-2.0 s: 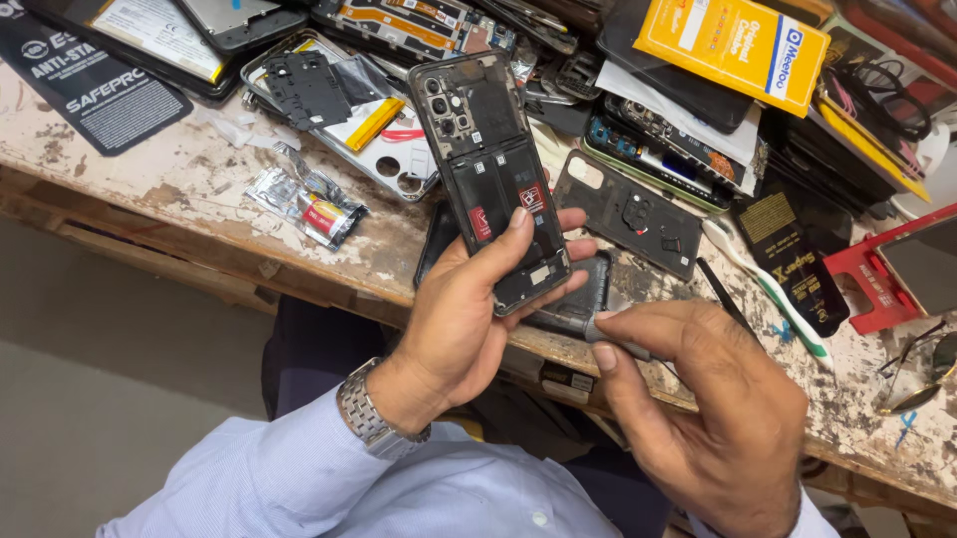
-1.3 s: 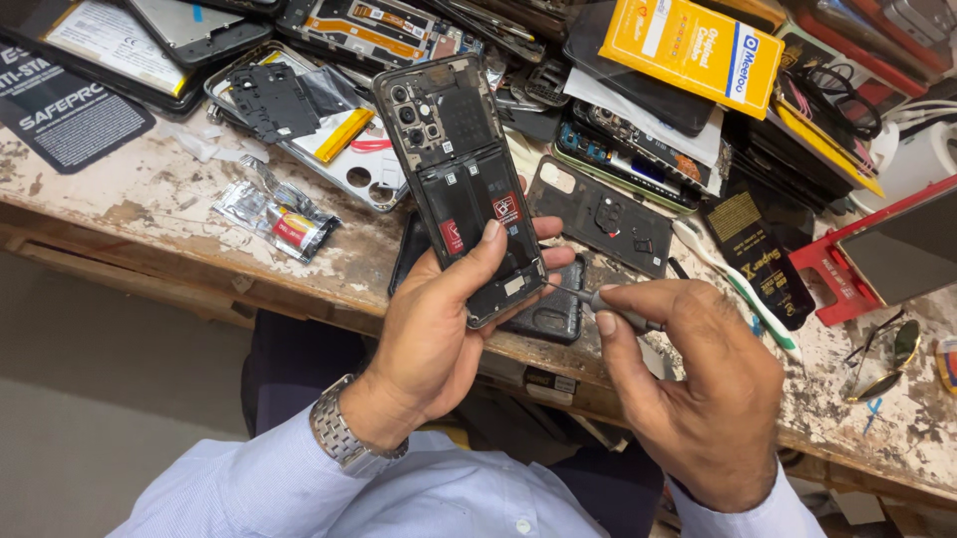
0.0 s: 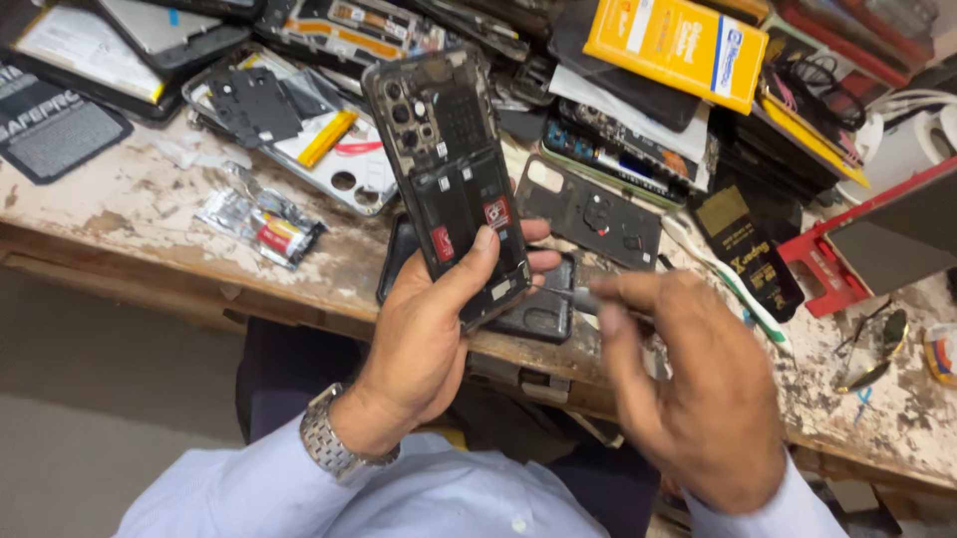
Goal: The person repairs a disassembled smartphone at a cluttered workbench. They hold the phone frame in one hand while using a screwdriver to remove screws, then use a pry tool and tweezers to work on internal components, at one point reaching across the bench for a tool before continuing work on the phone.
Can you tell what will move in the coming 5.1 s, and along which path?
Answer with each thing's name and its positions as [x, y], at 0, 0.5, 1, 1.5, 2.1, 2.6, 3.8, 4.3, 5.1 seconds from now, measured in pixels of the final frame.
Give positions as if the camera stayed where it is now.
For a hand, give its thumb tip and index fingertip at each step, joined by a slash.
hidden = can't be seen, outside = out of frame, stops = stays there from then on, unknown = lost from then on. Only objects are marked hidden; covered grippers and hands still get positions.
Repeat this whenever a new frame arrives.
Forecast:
opened black smartphone with red battery labels: [450, 188] [419, 187] [452, 199] [454, 199] [461, 191] [458, 187] [477, 204] [443, 197] [459, 199]
silver precision screwdriver: [601, 303] [605, 298] [594, 316] [535, 337] [507, 324] [521, 322] [566, 306] [675, 304] [605, 337]
left hand: [481, 228]/[523, 210] [458, 230]/[493, 201] [476, 241]/[508, 228] [438, 208]/[514, 220] [454, 219]/[509, 220] [453, 214]/[510, 215] [475, 229]/[527, 236] [436, 212]/[496, 207] [482, 249]/[531, 224]
right hand: [603, 315]/[613, 287] [601, 313]/[598, 294] [588, 333]/[588, 311] [537, 352]/[551, 319] [529, 364]/[520, 323] [536, 356]/[537, 317] [574, 340]/[573, 312] [738, 266]/[699, 271] [533, 322]/[552, 291]

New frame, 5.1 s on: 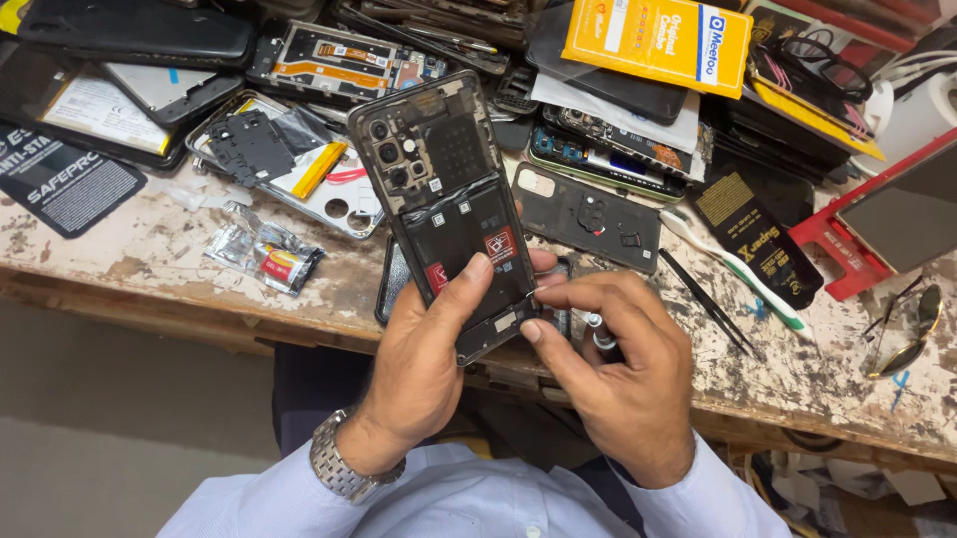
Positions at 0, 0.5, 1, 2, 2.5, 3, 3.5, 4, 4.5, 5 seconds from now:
opened black smartphone with red battery labels: [446, 214] [481, 222] [477, 214] [477, 220] [474, 219] [470, 216] [467, 217] [454, 218] [459, 218] [453, 224]
silver precision screwdriver: [603, 338] [583, 327] [567, 326] [611, 307] [628, 317] [615, 323] [607, 317] [622, 332] [616, 332] [676, 309]
left hand: [471, 261]/[520, 231] [495, 257]/[547, 264] [491, 249]/[539, 240] [486, 241]/[536, 242] [486, 243]/[543, 237] [484, 241]/[543, 237] [479, 243]/[539, 236] [483, 259]/[524, 216] [488, 262]/[533, 227] [487, 266]/[521, 220]
right hand: [531, 328]/[547, 296] [539, 347]/[552, 307] [535, 340]/[537, 308] [553, 334]/[547, 286] [564, 331]/[563, 294] [550, 330]/[553, 299] [548, 334]/[551, 297] [555, 332]/[559, 302] [553, 331]/[557, 302] [778, 266]/[688, 273]

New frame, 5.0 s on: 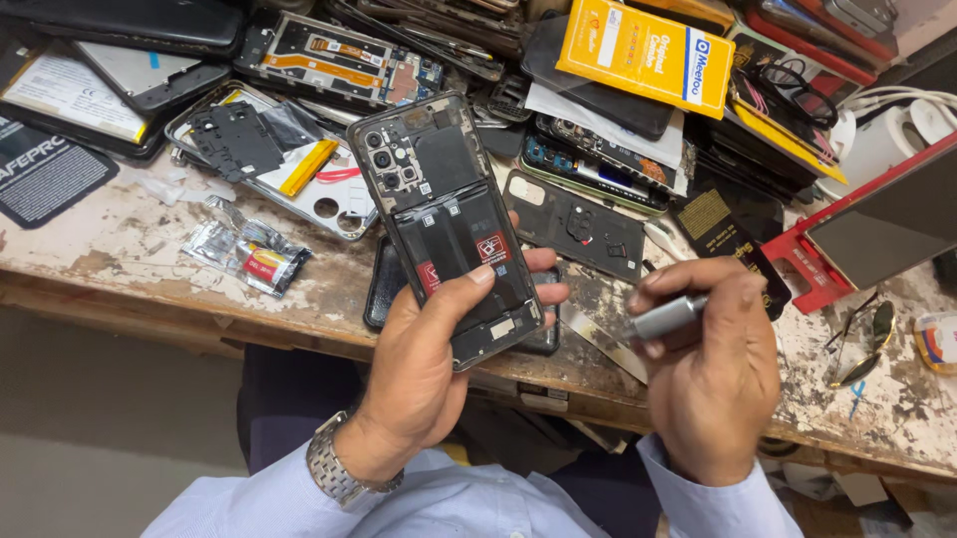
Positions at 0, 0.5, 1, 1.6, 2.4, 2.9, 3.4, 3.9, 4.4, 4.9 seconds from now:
opened black smartphone with red battery labels: [446, 229] [437, 216] [440, 216] [445, 215] [440, 210] [448, 215] [439, 223] [421, 244] [505, 397] [523, 433]
silver precision screwdriver: [661, 318] [626, 342] [602, 343] [570, 327] [590, 334] [586, 329] [693, 313] [618, 345] [703, 329] [645, 355]
left hand: [480, 272]/[513, 227] [508, 304]/[524, 253] [511, 304]/[524, 256] [511, 305]/[527, 254] [509, 302]/[524, 249] [512, 307]/[528, 255] [498, 303]/[505, 225] [492, 303]/[483, 221] [465, 396]/[552, 401] [543, 432]/[574, 350]
right hand: [758, 279]/[673, 283] [602, 354]/[674, 330] [583, 344]/[629, 324] [577, 363]/[584, 334] [567, 356]/[607, 298] [585, 347]/[597, 323] [702, 314]/[708, 302] [551, 344]/[543, 311] [618, 338]/[603, 321] [568, 335]/[569, 300]

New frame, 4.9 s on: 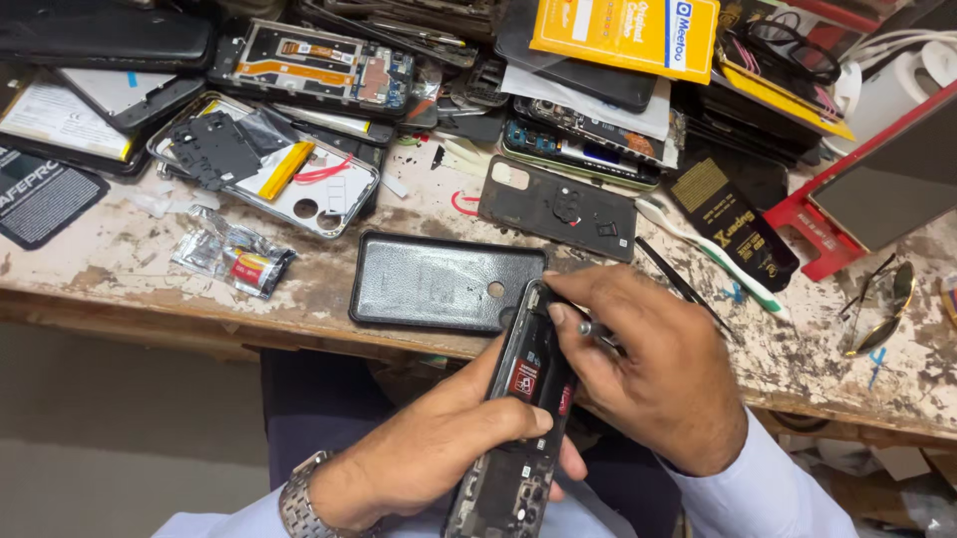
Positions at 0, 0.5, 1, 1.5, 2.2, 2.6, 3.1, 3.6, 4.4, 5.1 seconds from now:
opened black smartphone with red battery labels: [517, 418] [520, 407] [513, 410] [426, 370] [464, 392] [475, 404] [482, 407] [482, 407] [493, 420] [490, 428]
silver precision screwdriver: [594, 330] [569, 348] [554, 372] [671, 278] [639, 277] [622, 276] stops
flat metal pry tool: [612, 350] [612, 350] [612, 350] [612, 350] [588, 306] [594, 300] [625, 330] [556, 309] [585, 335] [559, 328]
left hand: [535, 417]/[568, 334] [535, 410]/[565, 343] [541, 415]/[573, 329] [426, 336]/[459, 288] [471, 343]/[493, 333] [489, 352]/[515, 337] [502, 361]/[521, 340] [507, 365]/[524, 344] [519, 383]/[530, 349] [526, 395]/[535, 373]
right hand: [556, 318]/[556, 283] [550, 316]/[553, 274] [567, 337]/[549, 272] [639, 285]/[645, 254] [566, 319]/[572, 282] [573, 308]/[582, 289] [587, 324]/[584, 303] [574, 326]/[579, 303] [572, 317]/[566, 299] [562, 317]/[553, 300]

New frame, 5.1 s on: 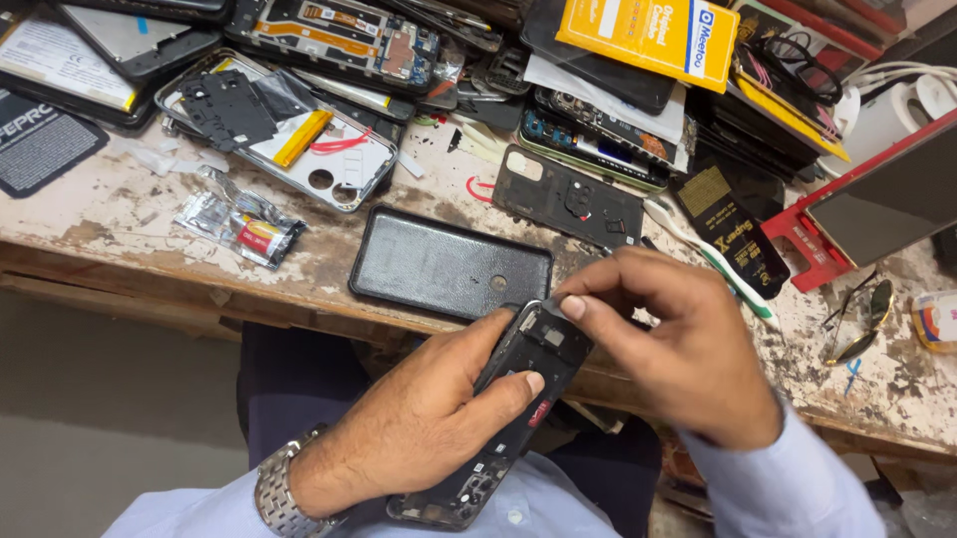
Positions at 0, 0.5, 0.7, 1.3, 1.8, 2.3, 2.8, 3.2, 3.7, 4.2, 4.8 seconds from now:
opened black smartphone with red battery labels: [495, 415] [492, 426] [493, 428] [491, 406] [488, 404] [493, 401] [504, 400] [506, 399] [513, 389] [505, 399] [504, 424]
flat metal pry tool: [595, 315] [582, 327] [577, 325] [585, 323] [587, 321] [581, 316] [576, 311] [576, 310] [559, 298] [569, 315] [642, 340]
left hand: [535, 384]/[541, 364] [537, 392]/[538, 382] [539, 394]/[547, 370] [523, 361]/[530, 259] [511, 355]/[500, 251] [506, 358]/[495, 256] [513, 355]/[503, 284] [514, 360]/[499, 287] [514, 368]/[486, 292] [510, 367]/[492, 295] [528, 384]/[531, 303]
right hand: [571, 309]/[563, 292] [570, 314]/[560, 315] [562, 312]/[555, 313] [599, 336]/[605, 318] [600, 329]/[608, 321] [592, 323]/[601, 317] [584, 323]/[596, 318] [583, 320]/[593, 318] [565, 309]/[574, 312] [578, 303]/[587, 299] [597, 327]/[604, 314]

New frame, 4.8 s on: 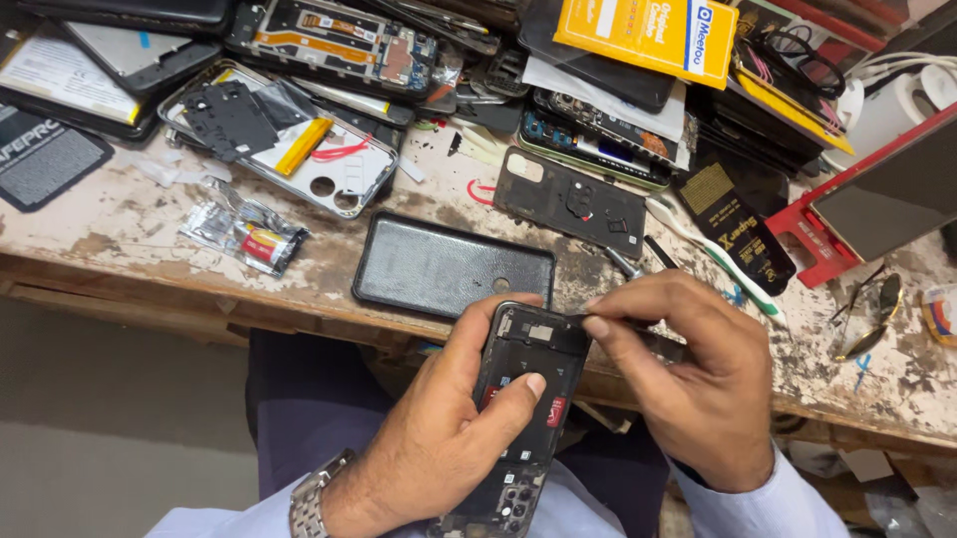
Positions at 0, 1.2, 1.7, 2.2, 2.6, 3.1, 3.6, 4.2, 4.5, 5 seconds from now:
opened black smartphone with red battery labels: [510, 426] [511, 447] [508, 434] [508, 432] [506, 431] [502, 436] [496, 433] [464, 408] [479, 396] [485, 389]
silver precision screwdriver: [625, 266] [625, 266] [625, 266] [625, 266] [625, 266] [625, 266] [625, 266] [625, 266] [625, 266] [636, 282]
flat metal pry tool: [646, 339] [570, 339] [563, 327] [649, 358] [587, 336] [581, 338] [577, 337] [578, 306] [594, 301] [611, 311]
left hand: [533, 386]/[534, 305] [543, 417]/[554, 328] [542, 400]/[551, 328] [541, 395]/[552, 318] [538, 397]/[547, 314] [539, 405]/[559, 319] [533, 401]/[554, 309] [491, 365]/[515, 286] [482, 334]/[521, 248] [448, 258]/[541, 256]
right hand: [601, 327]/[607, 315] [574, 332]/[575, 333] [581, 326]/[580, 319] [605, 345]/[610, 331] [590, 347]/[602, 337] [598, 340]/[597, 332] [582, 332]/[583, 331] [584, 316]/[593, 313] [620, 293]/[625, 288] [641, 293]/[658, 276]

